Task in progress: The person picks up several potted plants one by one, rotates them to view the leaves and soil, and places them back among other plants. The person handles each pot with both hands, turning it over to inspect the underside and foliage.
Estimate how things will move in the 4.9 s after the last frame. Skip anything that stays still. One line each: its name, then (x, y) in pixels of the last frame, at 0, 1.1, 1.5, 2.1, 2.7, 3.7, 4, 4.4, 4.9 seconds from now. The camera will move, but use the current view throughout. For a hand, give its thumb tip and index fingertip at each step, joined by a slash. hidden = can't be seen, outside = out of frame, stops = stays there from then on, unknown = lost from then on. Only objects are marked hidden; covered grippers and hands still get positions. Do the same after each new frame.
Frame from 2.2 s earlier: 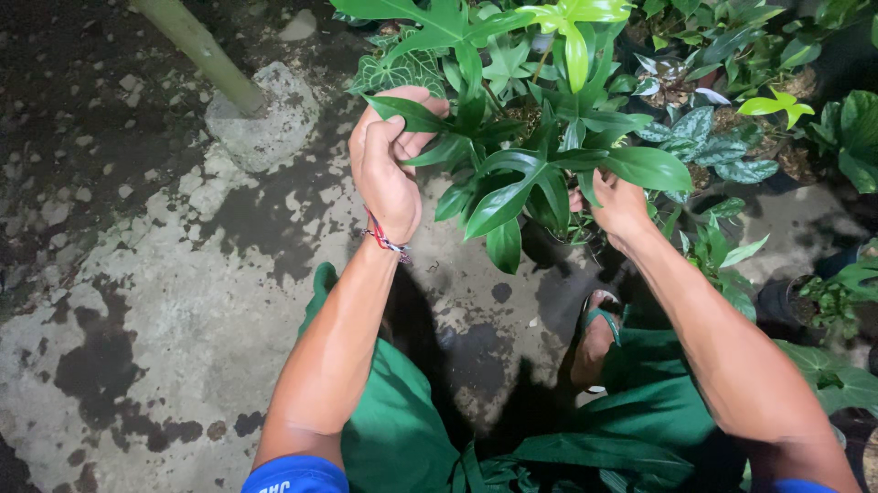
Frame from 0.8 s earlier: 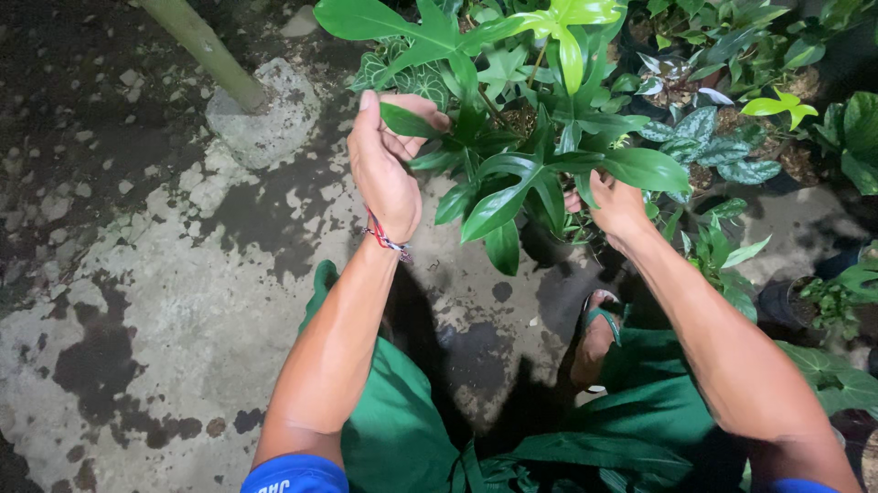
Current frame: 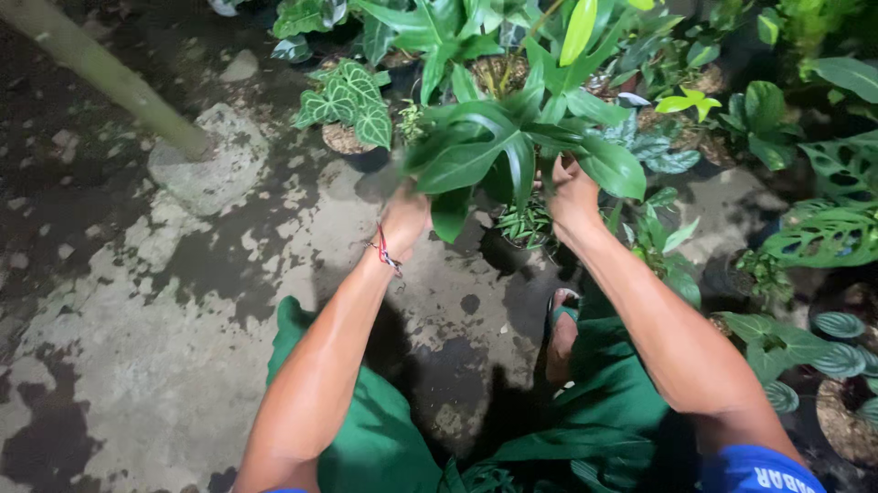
lobed-leaf philodendron in black pot: (501, 116) (464, 111) (403, 79) (427, 125) (414, 117) (480, 155) (482, 154) (473, 156) (470, 162)
left hand: (438, 192)/(439, 171) (422, 169)/(447, 176) (373, 132)/(403, 120) (355, 142)/(373, 129) (357, 141)/(387, 130) (406, 174)/(430, 172) (411, 180)/(436, 181) (402, 179)/(423, 174) (402, 175)/(420, 174)
right hand: (553, 154)/(549, 154) (514, 161)/(515, 133) (520, 159)/(504, 151) (488, 202)/(486, 200) (550, 160)/(511, 165) (543, 163)/(551, 133) (550, 157)/(556, 139) (537, 164)/(545, 140) (534, 168)/(544, 148)

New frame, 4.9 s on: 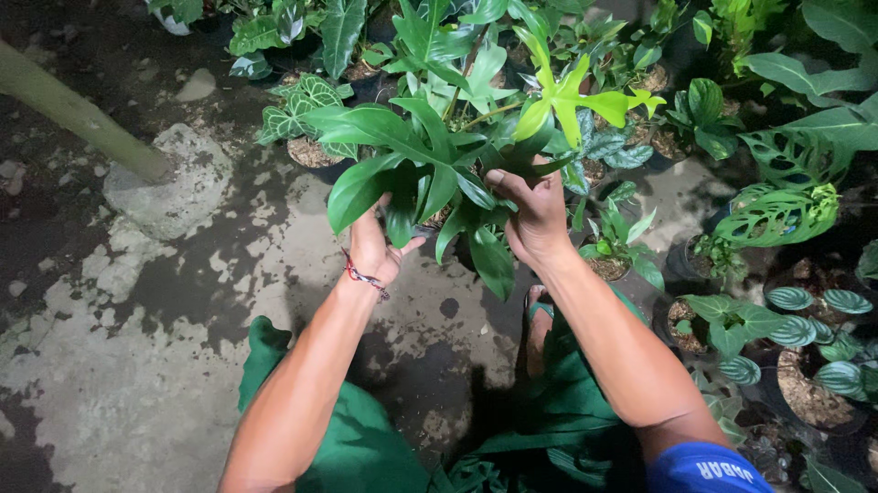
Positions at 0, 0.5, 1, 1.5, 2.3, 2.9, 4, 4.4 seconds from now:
lobed-leaf philodendron in black pot: (436, 171) (433, 164) (434, 164) (434, 162) (406, 150) (360, 139) (372, 133) (444, 146)
left hand: (368, 188)/(388, 185) (371, 189)/(389, 184) (367, 190)/(386, 188) (364, 190)/(389, 191) (342, 182)/(366, 182) (322, 167)/(356, 158) (328, 175)/(362, 165) (391, 197)/(406, 194)
right hand: (497, 175)/(505, 156) (505, 170)/(499, 142) (531, 161)/(524, 155) (547, 145)/(527, 134) (541, 148)/(535, 134) (426, 258)/(399, 253) (417, 252)/(421, 213) (451, 189)/(443, 196)

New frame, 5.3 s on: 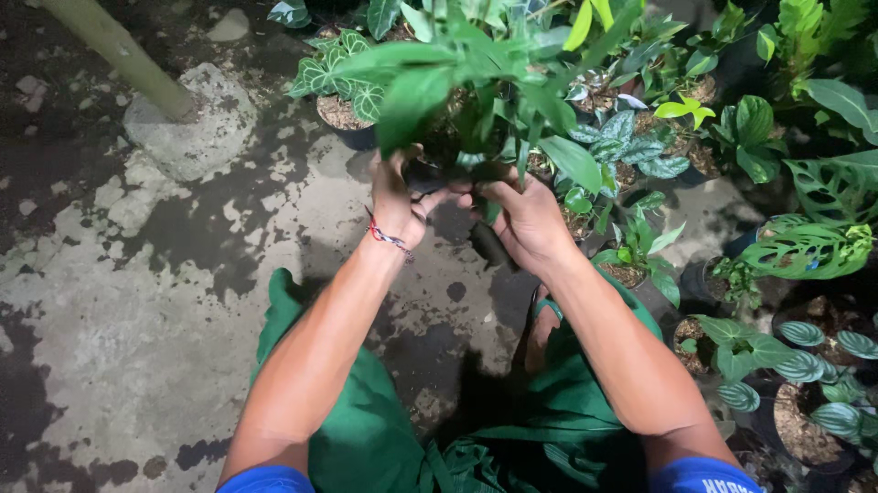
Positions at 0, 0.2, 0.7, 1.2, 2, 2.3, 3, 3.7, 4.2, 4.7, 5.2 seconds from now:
lobed-leaf philodendron in black pot: (460, 110) (450, 107) (426, 100) (407, 94) (436, 94) (451, 95) (448, 103) (431, 120) (421, 142) (415, 145) (409, 153)
left hand: (390, 143)/(416, 143) (388, 141)/(406, 135) (383, 134)/(407, 131) (358, 129)/(389, 127) (376, 121)/(435, 134) (374, 120)/(454, 144) (368, 119)/(466, 149) (371, 118)/(460, 132) (383, 127)/(455, 134) (383, 127)/(433, 130) (387, 117)/(435, 122)
right hand: (486, 188)/(477, 171) (486, 190)/(474, 171) (494, 182)/(468, 173) (527, 160)/(509, 154) (531, 148)/(530, 121) (530, 152)/(539, 113) (497, 176)/(538, 130) (466, 235)/(519, 174) (447, 273)/(480, 227) (447, 278)/(470, 245) (445, 284)/(461, 260)

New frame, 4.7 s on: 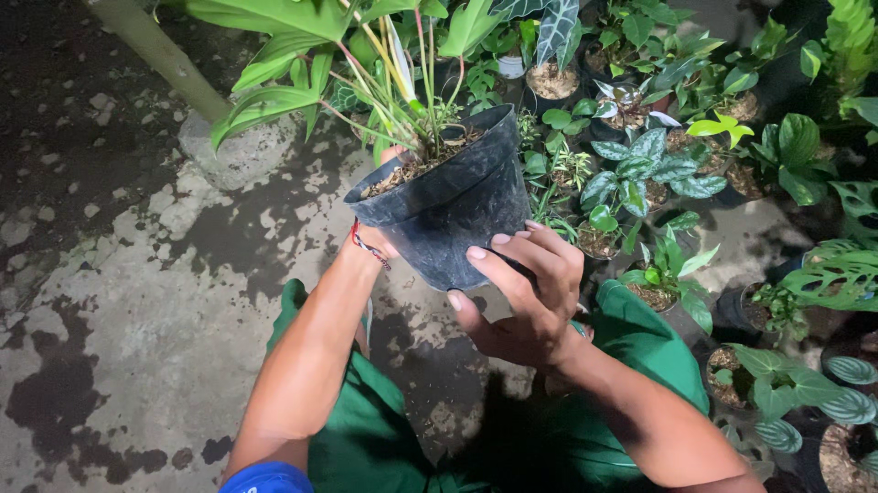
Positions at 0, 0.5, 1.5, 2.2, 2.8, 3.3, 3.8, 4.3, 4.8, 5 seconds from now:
lobed-leaf philodendron in black pot: (432, 162) (425, 169) (424, 175) (462, 121) (471, 117) (500, 140) (520, 143) (479, 133) (449, 128) (459, 131)
left hand: (406, 145)/(453, 148) (409, 136)/(454, 141) (417, 135)/(450, 142) (382, 132)/(453, 146) (432, 167)/(448, 161) (447, 182)/(458, 170) (455, 189)/(472, 187) (431, 174)/(455, 172) (391, 149)/(437, 140) (415, 148)/(417, 132)
right hand: (455, 288)/(476, 257) (453, 294)/(467, 271) (456, 295)/(466, 283) (531, 197)/(552, 157) (544, 167)/(534, 170) (547, 181)/(534, 184) (565, 184)/(561, 181) (534, 183)/(529, 175) (538, 183)/(462, 225) (521, 186)/(474, 203)

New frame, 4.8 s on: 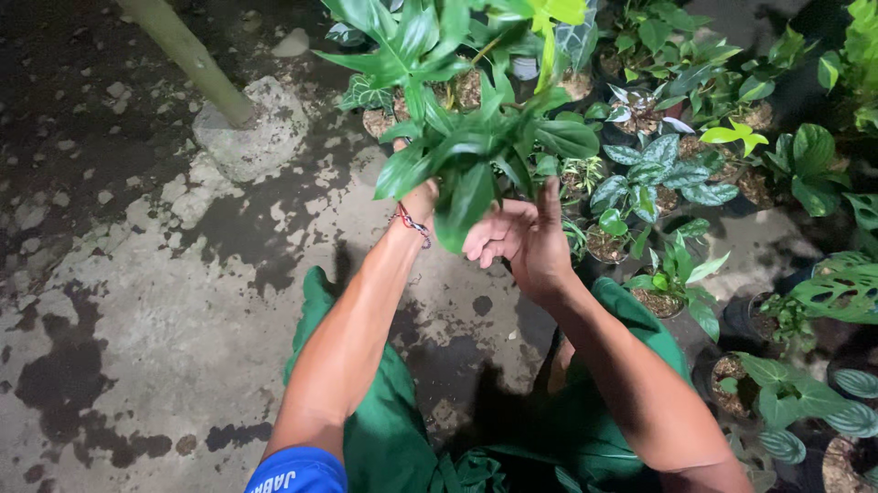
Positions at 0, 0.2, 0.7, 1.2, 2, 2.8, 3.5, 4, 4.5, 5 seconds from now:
lobed-leaf philodendron in black pot: (460, 123) (470, 126) (475, 131) (474, 136) (469, 137) (466, 130) (452, 125) (451, 121) (436, 113) (470, 119)
left hand: (401, 143)/(446, 134) (425, 142)/(427, 126) (454, 166)/(400, 120) (430, 154)/(412, 130) (417, 148)/(440, 130) (407, 151)/(444, 138) (422, 154)/(441, 138) (423, 157)/(431, 139) (417, 157)/(412, 137) (433, 165)/(428, 141)
right hand: (550, 180)/(472, 220) (533, 182)/(485, 198) (505, 185)/(493, 188) (487, 202)/(477, 211) (478, 222)/(471, 227) (466, 242)/(461, 241) (460, 264)/(466, 273) (458, 283)/(451, 281) (482, 304)/(482, 302) (619, 137)/(582, 140)

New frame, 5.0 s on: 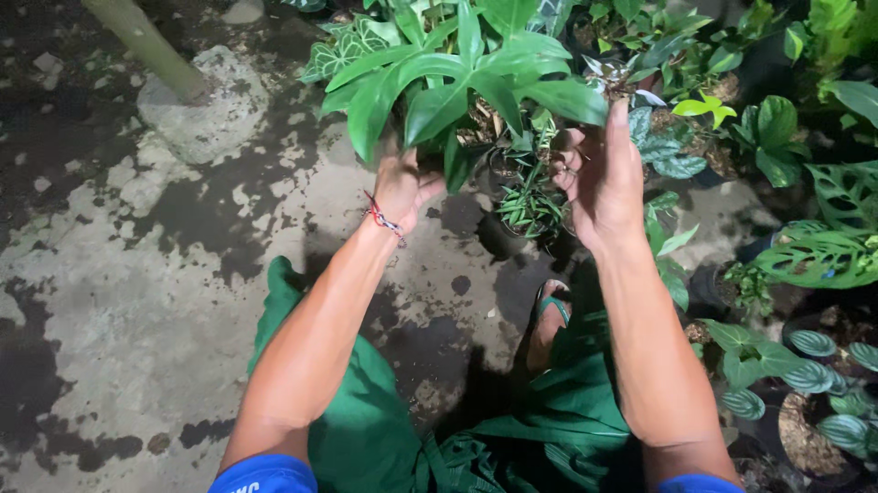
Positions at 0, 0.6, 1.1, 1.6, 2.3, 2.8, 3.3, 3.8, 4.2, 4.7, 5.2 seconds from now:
lobed-leaf philodendron in black pot: (453, 96) (418, 84) (413, 88) (428, 93) (497, 118) (505, 119) (507, 123) (496, 121) (479, 123) (480, 121) (503, 135)
left hand: (415, 146)/(408, 120) (393, 129)/(379, 110) (386, 128)/(397, 133) (408, 140)/(412, 127) (464, 173)/(469, 159) (459, 183)/(439, 147) (458, 178)/(458, 166) (439, 167)/(456, 162) (427, 151)/(445, 154) (439, 155)/(444, 158) (460, 171)/(462, 152)
right hand: (612, 113)/(573, 117) (525, 157)/(516, 173) (531, 154)/(520, 172) (532, 156)/(511, 170) (502, 157)/(509, 154) (501, 172)/(507, 164) (499, 189)/(502, 171) (499, 177)/(498, 163) (506, 183)/(504, 172) (536, 163)/(518, 186) (546, 191)/(530, 199)

